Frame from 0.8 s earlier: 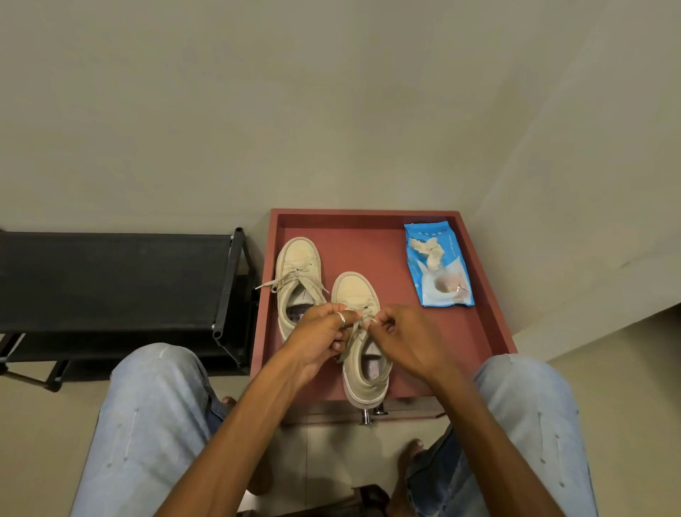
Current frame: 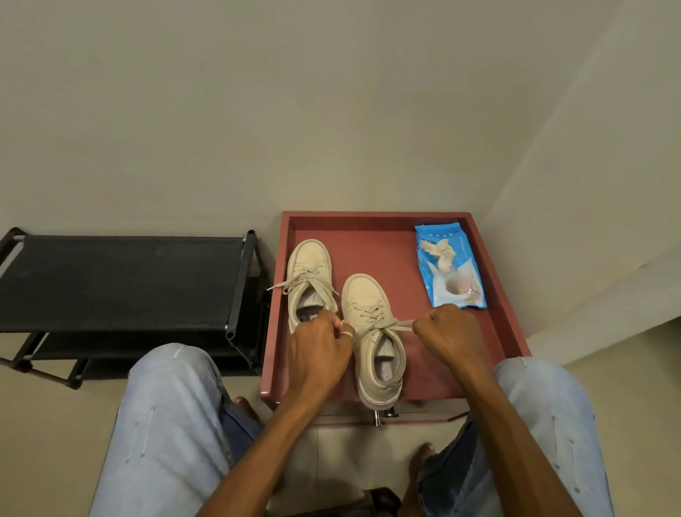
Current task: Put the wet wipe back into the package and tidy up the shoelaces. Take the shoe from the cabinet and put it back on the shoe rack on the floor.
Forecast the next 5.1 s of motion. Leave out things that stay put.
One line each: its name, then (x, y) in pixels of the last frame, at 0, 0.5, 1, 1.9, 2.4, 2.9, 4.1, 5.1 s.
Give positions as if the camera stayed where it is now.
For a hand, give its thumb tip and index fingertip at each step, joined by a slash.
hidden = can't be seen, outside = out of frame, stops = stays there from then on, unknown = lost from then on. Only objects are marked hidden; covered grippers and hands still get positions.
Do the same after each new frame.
cream lace-up sneaker: (373, 339) (373, 339) (373, 338) (373, 338) (372, 338) (372, 335) (365, 305) (367, 316)
cream lace-up sneaker: (310, 286) (310, 286) (310, 286) (310, 286) (310, 286) (309, 288) (316, 305) (318, 317)
left hand: (345, 322)/(341, 331) (352, 329)/(351, 315) (338, 324)/(342, 323) (333, 332)/(338, 327) (335, 321)/(332, 314) (315, 341)/(316, 313) (319, 364)/(322, 347) (324, 366)/(330, 356)
right hand: (427, 329)/(436, 338) (421, 316)/(411, 321) (425, 322)/(428, 332) (413, 325)/(421, 339) (390, 334)/(399, 340) (383, 383)/(378, 370) (366, 357)/(361, 343) (369, 369)/(360, 352)

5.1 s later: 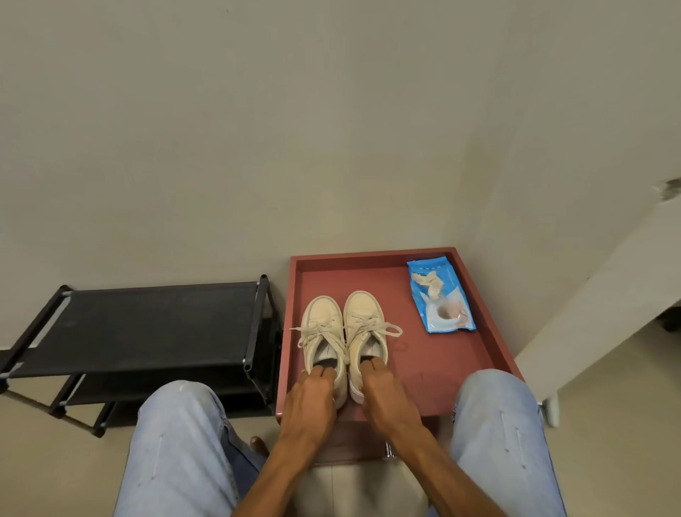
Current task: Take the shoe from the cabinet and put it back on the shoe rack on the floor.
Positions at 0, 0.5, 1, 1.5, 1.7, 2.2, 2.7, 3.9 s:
cream lace-up sneaker: (366, 339) (349, 323) (301, 352) (224, 385) (192, 407) (140, 433) (146, 439) (169, 383)
cream lace-up sneaker: (323, 342) (298, 328) (246, 362) (165, 408) (134, 438) (86, 460) (101, 463) (139, 386)
left hand: (331, 384)/(336, 376) (292, 392)/(303, 384) (249, 454)/(265, 435) (178, 502)/(191, 481) (151, 502)/(159, 489) (114, 498)/(111, 514) (119, 502)/(119, 498) (141, 399)/(142, 400)
right hand: (370, 386)/(362, 371) (350, 388)/(336, 371) (313, 440)/(299, 436) (249, 465)/(232, 459) (216, 478)/(202, 473) (158, 491)/(152, 482) (147, 492)/(144, 473) (166, 400)/(167, 398)

